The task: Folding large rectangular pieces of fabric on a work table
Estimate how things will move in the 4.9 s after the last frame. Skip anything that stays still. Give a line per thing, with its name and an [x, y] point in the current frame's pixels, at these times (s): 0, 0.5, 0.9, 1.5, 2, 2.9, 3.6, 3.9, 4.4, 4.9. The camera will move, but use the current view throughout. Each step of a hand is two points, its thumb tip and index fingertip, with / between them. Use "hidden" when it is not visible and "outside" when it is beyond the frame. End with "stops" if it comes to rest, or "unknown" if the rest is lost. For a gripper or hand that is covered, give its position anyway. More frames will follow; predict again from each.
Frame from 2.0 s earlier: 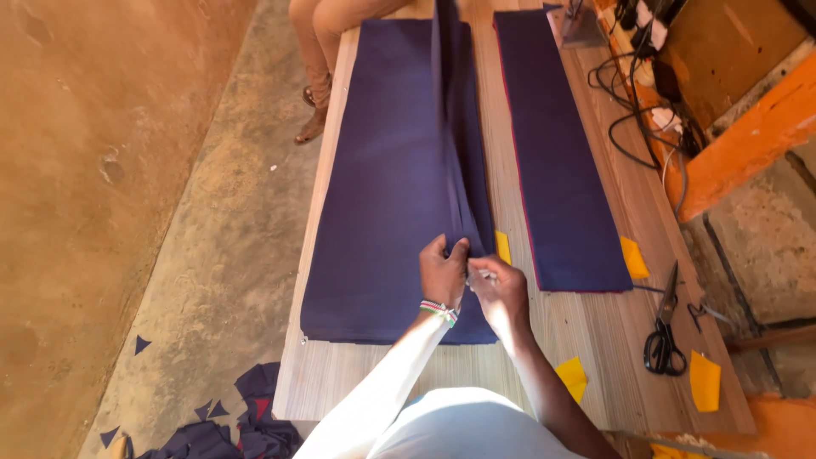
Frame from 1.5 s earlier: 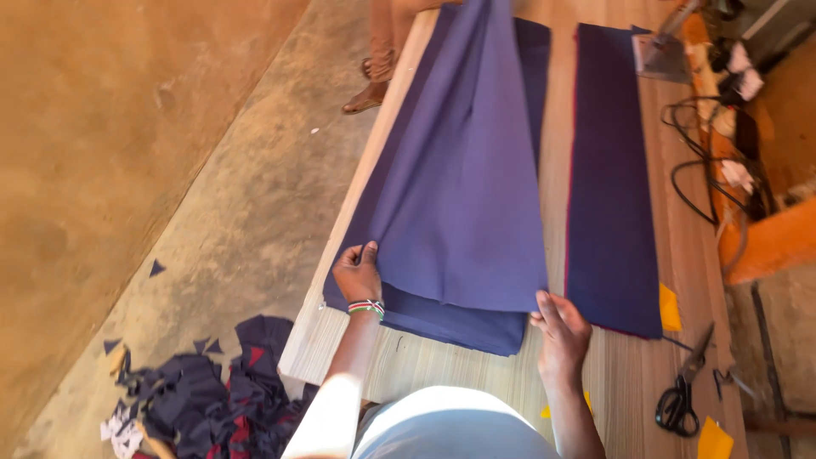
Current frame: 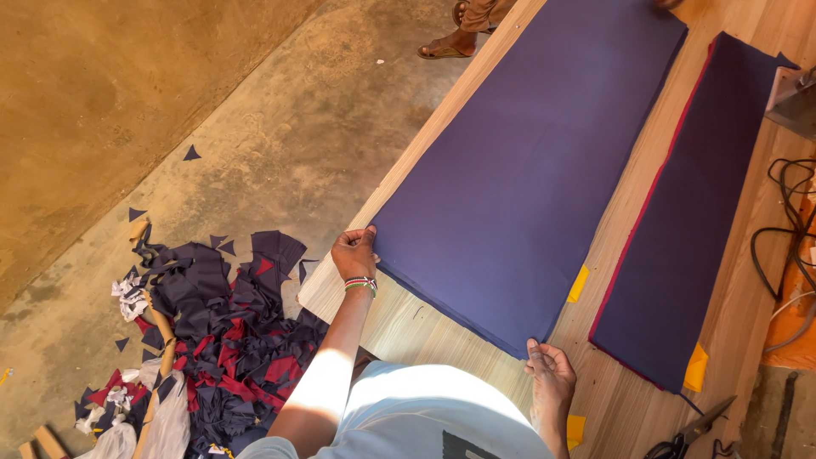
navy fabric panel: [691, 208] [691, 208] [697, 209] [650, 192] [606, 158] [610, 126] [584, 159] [567, 159] [557, 167] [546, 174]
left hand: [371, 225]/[369, 236] [367, 229]/[360, 234] [363, 229]/[357, 233] [407, 217]/[407, 213] [534, 211]/[530, 209] [608, 198]/[601, 190] [427, 211]/[430, 210] [405, 220]/[407, 217] [388, 224]/[390, 229] [379, 222]/[381, 227]
right hand: [533, 342]/[536, 348] [575, 322]/[592, 328] [604, 327]/[605, 327] [622, 309]/[629, 308] [625, 285]/[627, 282] [632, 246]/[620, 240] [617, 325]/[620, 332] [604, 335]/[611, 336] [578, 342]/[581, 342] [557, 339]/[561, 340]

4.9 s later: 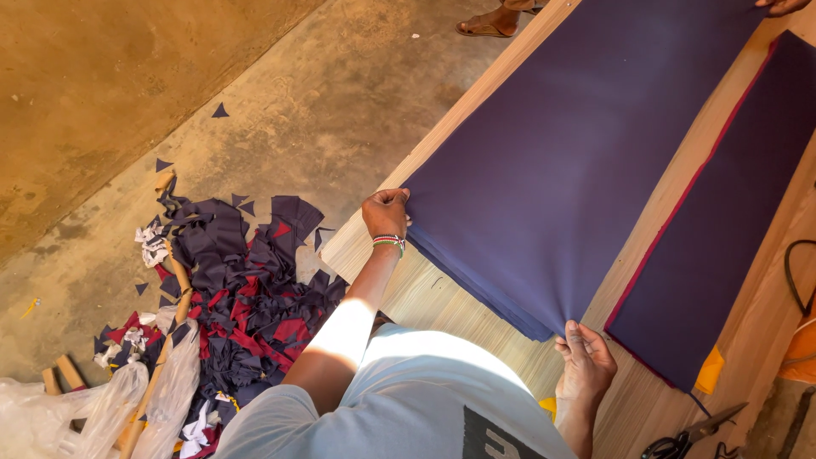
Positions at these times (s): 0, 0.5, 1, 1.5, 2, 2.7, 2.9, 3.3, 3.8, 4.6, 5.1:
navy fabric panel: [724, 214] [724, 214] [724, 214] [724, 214] [726, 214] [730, 220] [724, 216] [708, 218] [722, 219] [654, 154] [594, 141]
left hand: [406, 189]/[407, 195] [401, 191]/[398, 200] [394, 194]/[384, 203] [388, 195]/[381, 203] [382, 201]/[378, 210] [379, 189]/[366, 182] [460, 190]/[459, 186] [579, 255]/[570, 252] [578, 264]/[571, 267] [581, 245]/[573, 240] [445, 175]/[446, 177]
right hand: [572, 323]/[575, 326] [552, 323]/[555, 326] [562, 324]/[557, 327] [620, 317]/[635, 320] [629, 329]/[629, 328] [668, 324]/[670, 335] [669, 306]/[671, 317] [660, 300]/[666, 312] [650, 309]/[655, 322] [607, 283]/[609, 287] [647, 325]/[645, 328]

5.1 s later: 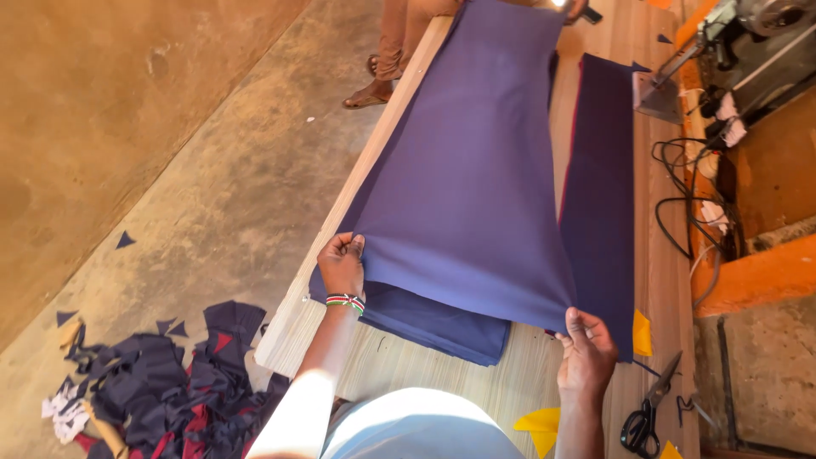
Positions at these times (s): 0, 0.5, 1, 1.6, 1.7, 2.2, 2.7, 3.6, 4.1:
navy fabric panel: [474, 172] [466, 195] [464, 192] [464, 193] [454, 187] stops
navy fabric panel: [602, 198] [602, 198] [602, 198] [602, 198] [602, 198] [606, 207] [606, 218] [543, 166] [546, 130]
left hand: [360, 238]/[361, 240] [337, 265]/[339, 272] [321, 270]/[326, 272] [327, 268]/[321, 276] [317, 273]/[313, 277] [302, 280]/[301, 285] [300, 273]/[292, 271] [484, 247]/[466, 229] [544, 230]/[556, 225]
right hand: [574, 313]/[575, 315] [526, 338]/[527, 340] [505, 346]/[507, 343] [509, 343]/[510, 350] [518, 338]/[518, 344] [556, 321]/[562, 319] [583, 311]/[588, 311] [583, 294]/[591, 293] [568, 249]/[537, 246]

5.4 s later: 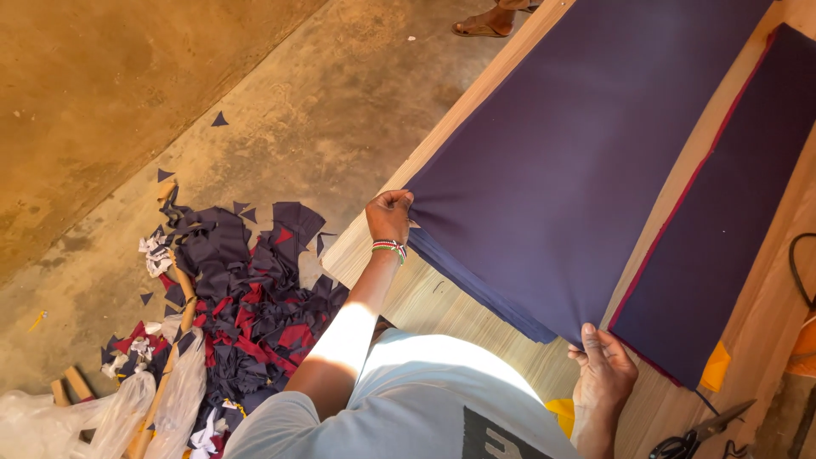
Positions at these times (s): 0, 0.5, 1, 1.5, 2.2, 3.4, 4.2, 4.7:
navy fabric panel: [589, 153] [577, 157] [570, 158] [552, 155] [552, 155] [552, 155] hidden hidden
navy fabric panel: [727, 210] [727, 210] [727, 210] [727, 210] [722, 231] [613, 120] [565, 160] [564, 159]
left hand: [411, 194]/[411, 194] [402, 198]/[403, 201] [400, 197]/[399, 206] [392, 199]/[385, 204] [389, 201]/[384, 205] [562, 230]/[563, 231] [410, 201]/[408, 208] [399, 203]/[395, 212]
right hand: [590, 326]/[588, 331] [571, 327]/[571, 331] [552, 324]/[551, 332] [575, 325]/[572, 333] [624, 326]/[625, 324] [549, 253]/[557, 251] [571, 327]/[569, 331] [552, 327]/[556, 332]

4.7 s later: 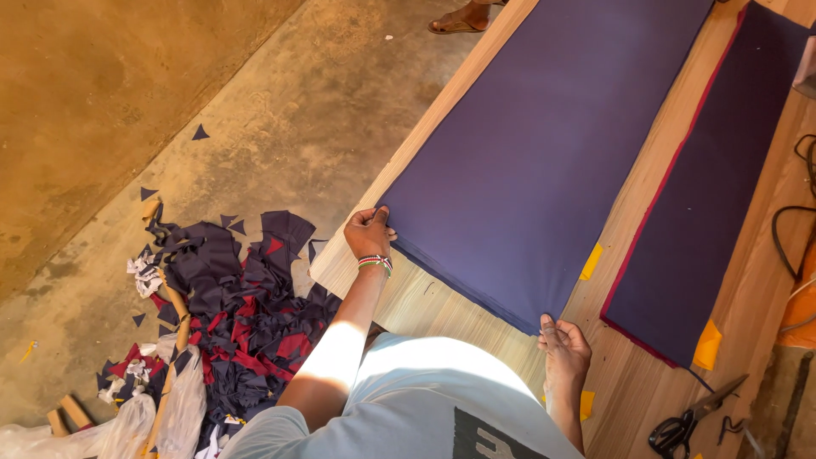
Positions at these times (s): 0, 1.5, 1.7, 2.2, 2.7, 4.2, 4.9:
navy fabric panel: [708, 185] [706, 202] [681, 160] [627, 110] [667, 124] [576, 143] [550, 138]
left hand: [384, 206]/[380, 215] [374, 208]/[371, 211] [370, 206]/[363, 204] [551, 205]/[555, 205] [623, 233]/[612, 226] [431, 173]/[421, 185] [394, 203]/[397, 205]
right hand: [546, 319]/[551, 323] [618, 302]/[622, 304] [626, 287]/[637, 295] [565, 231]/[578, 232] [607, 248]/[613, 254] [622, 311]/[628, 315] [586, 313]/[590, 321]

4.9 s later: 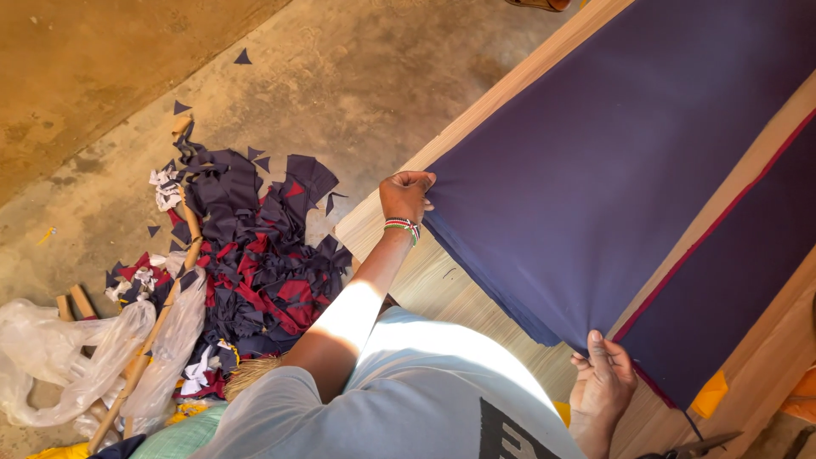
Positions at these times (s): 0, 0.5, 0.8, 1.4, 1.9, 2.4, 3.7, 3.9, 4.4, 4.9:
navy fabric panel: [612, 147] [608, 152] [600, 153] [586, 152] [586, 152] [586, 152] hidden hidden hidden hidden
navy fabric panel: [746, 255] [746, 255] [746, 255] [746, 255] [744, 268] [762, 271] [592, 170] [593, 169] [589, 165] [580, 158]
left hand: [430, 177]/[433, 180] [429, 175]/[428, 181] [425, 176]/[418, 183] [412, 170]/[403, 174] [408, 174]/[402, 175] [514, 195]/[515, 190] [420, 184]/[416, 185] [419, 179]/[416, 185] [417, 176]/[414, 184] [406, 173]/[396, 180]
right hand: [596, 334]/[598, 342] [574, 331]/[579, 335] [565, 325]/[569, 332] [618, 329]/[636, 337] [615, 333]/[624, 337] [667, 322]/[665, 330] [552, 336]/[555, 337] [551, 333]/[555, 336] [546, 327]/[548, 339] [606, 317]/[620, 329]

